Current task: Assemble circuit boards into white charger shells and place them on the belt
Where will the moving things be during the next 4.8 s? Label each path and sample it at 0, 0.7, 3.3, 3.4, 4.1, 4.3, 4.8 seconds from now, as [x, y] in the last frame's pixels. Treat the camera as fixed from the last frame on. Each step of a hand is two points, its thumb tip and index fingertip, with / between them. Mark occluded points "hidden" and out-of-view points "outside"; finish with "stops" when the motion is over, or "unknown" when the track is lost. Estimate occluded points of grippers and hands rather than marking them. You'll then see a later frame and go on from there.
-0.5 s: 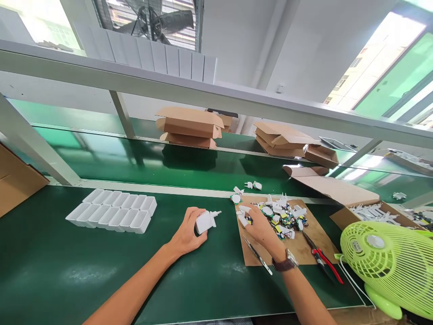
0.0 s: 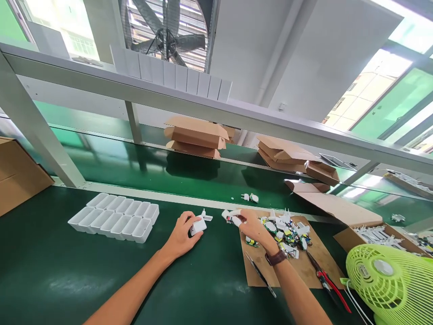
white charger with plug cap: [198, 227] [197, 222] [223, 214] stops
white charger shell: [142, 231] [142, 231] [142, 231] [142, 231] [142, 231] [158, 229] [194, 226]
circuit board with yellow transformer: [251, 239] [223, 245] [225, 251] [226, 251] [224, 237] [219, 235] [220, 236]
left hand: [197, 230]/[200, 219] [200, 224]/[199, 212] [216, 228]/[213, 213] [218, 226]/[213, 206] [189, 228]/[191, 216] [152, 228]/[152, 221] [192, 232]/[190, 234]
right hand: [234, 218]/[231, 221] [263, 270]/[261, 268] [236, 262]/[233, 255] [234, 266]/[234, 257] [236, 246]/[227, 235] [233, 243]/[222, 236] [232, 244]/[224, 234]

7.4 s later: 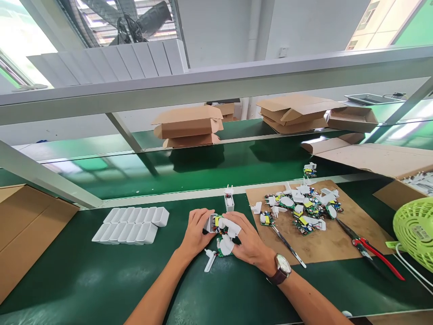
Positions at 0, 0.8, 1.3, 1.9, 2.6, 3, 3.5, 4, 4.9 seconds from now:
left hand: [213, 225]/[214, 211] [216, 225]/[215, 210] [217, 226]/[216, 210] [216, 228]/[218, 213] [214, 227]/[206, 203] [217, 230]/[206, 203] [213, 225]/[206, 206] [213, 226]/[206, 207] [218, 234]/[209, 213]
right hand: [230, 232]/[222, 220] [229, 232]/[221, 218] [229, 232]/[221, 216] [229, 229]/[221, 216] [226, 227]/[215, 222] [229, 229]/[216, 224] [223, 228]/[216, 221] [223, 228]/[215, 221] [220, 224]/[215, 222]

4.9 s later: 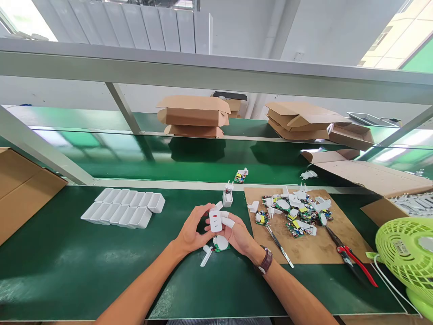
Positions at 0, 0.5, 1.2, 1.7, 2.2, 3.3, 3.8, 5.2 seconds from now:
white charger shell: [215, 220] [216, 220] [208, 195] [228, 191] [228, 195] stops
white charger shell: [156, 203] [156, 203] [156, 203] [156, 203] [156, 203] hidden hidden [181, 217]
circuit board with white plug cap: [241, 175] [241, 175] [241, 175] [241, 175] [221, 171] hidden hidden hidden
left hand: [216, 227]/[211, 205] [216, 227]/[212, 206] [214, 202]/[206, 184] [222, 186]/[219, 174] [210, 168]/[204, 164] unknown
right hand: [220, 217]/[213, 214] [219, 218]/[212, 214] [228, 210]/[232, 195] [237, 210]/[234, 198] [214, 227]/[213, 217] [312, 229]/[300, 213] [311, 222]/[298, 202] [224, 214]/[215, 209]

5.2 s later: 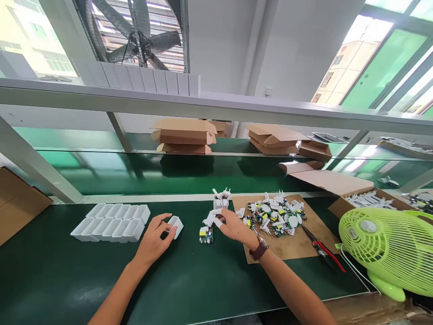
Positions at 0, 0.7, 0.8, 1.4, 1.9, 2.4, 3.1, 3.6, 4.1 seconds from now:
white charger shell: [175, 227] [194, 218] [194, 220] [200, 222] [202, 222] [202, 223] [203, 223] [209, 227] [199, 227]
circuit board with yellow transformer: [206, 234] [207, 232] [208, 234] [213, 219] [210, 222] [209, 223] [210, 222] [211, 230] hidden
left hand: [172, 226]/[169, 233] [197, 223]/[195, 222] [197, 226]/[196, 217] [200, 231]/[201, 212] [201, 227]/[204, 211] [200, 229]/[205, 212] [202, 230]/[206, 212] [206, 238]/[210, 220] [205, 235]/[201, 210]
right hand: [215, 220]/[206, 216] [215, 238]/[206, 228] [214, 238]/[207, 228] [221, 227]/[217, 212] [219, 231]/[211, 219] [219, 231]/[211, 217] [218, 231]/[213, 215] [210, 239]/[210, 219] [214, 232]/[206, 225]

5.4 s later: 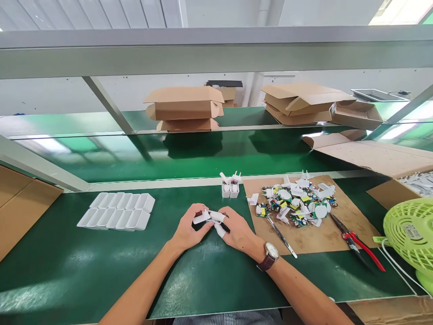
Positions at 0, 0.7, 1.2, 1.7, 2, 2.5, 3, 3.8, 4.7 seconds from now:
white charger shell: [202, 218] [214, 220] [214, 220] [215, 219] [212, 220] [211, 221] [211, 221] [211, 221] [214, 221]
metal tweezers: [281, 237] [281, 237] [281, 237] [281, 237] [281, 237] [285, 234] [288, 232] hidden [240, 221]
left hand: [210, 221]/[206, 212] [213, 226]/[206, 205] [211, 226]/[205, 206] [211, 226]/[207, 206] [213, 225]/[210, 206] [209, 224]/[213, 210] stops
right hand: [219, 224]/[212, 216] [220, 215]/[211, 212] [218, 217]/[210, 215] [217, 217]/[210, 215] [216, 218]/[210, 215] [256, 224]/[251, 223] [288, 234]/[289, 237] [232, 216]/[223, 210] [224, 220]/[221, 221]

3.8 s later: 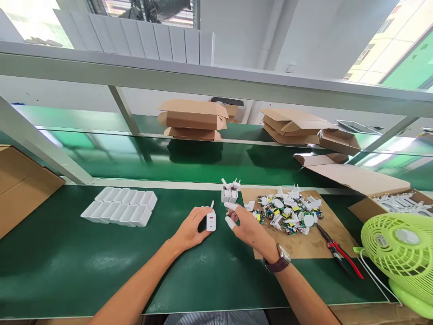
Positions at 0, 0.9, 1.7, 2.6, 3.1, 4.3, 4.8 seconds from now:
white charger shell: [211, 221] [215, 221] [215, 221] [213, 223] [213, 222] [210, 194] [222, 194]
metal tweezers: hidden [240, 220] [238, 228] [264, 236] [264, 239] hidden hidden
left hand: [209, 225]/[214, 210] [214, 223]/[217, 211] [214, 224]/[218, 210] [212, 224]/[216, 211] [211, 224]/[215, 211] [211, 200]/[204, 184] [205, 205]/[201, 190]
right hand: [231, 218]/[223, 212] [225, 220]/[222, 220] [224, 223]/[220, 224] [259, 233]/[254, 227] [273, 242]/[264, 239] [254, 216]/[248, 214] [256, 216]/[247, 213]

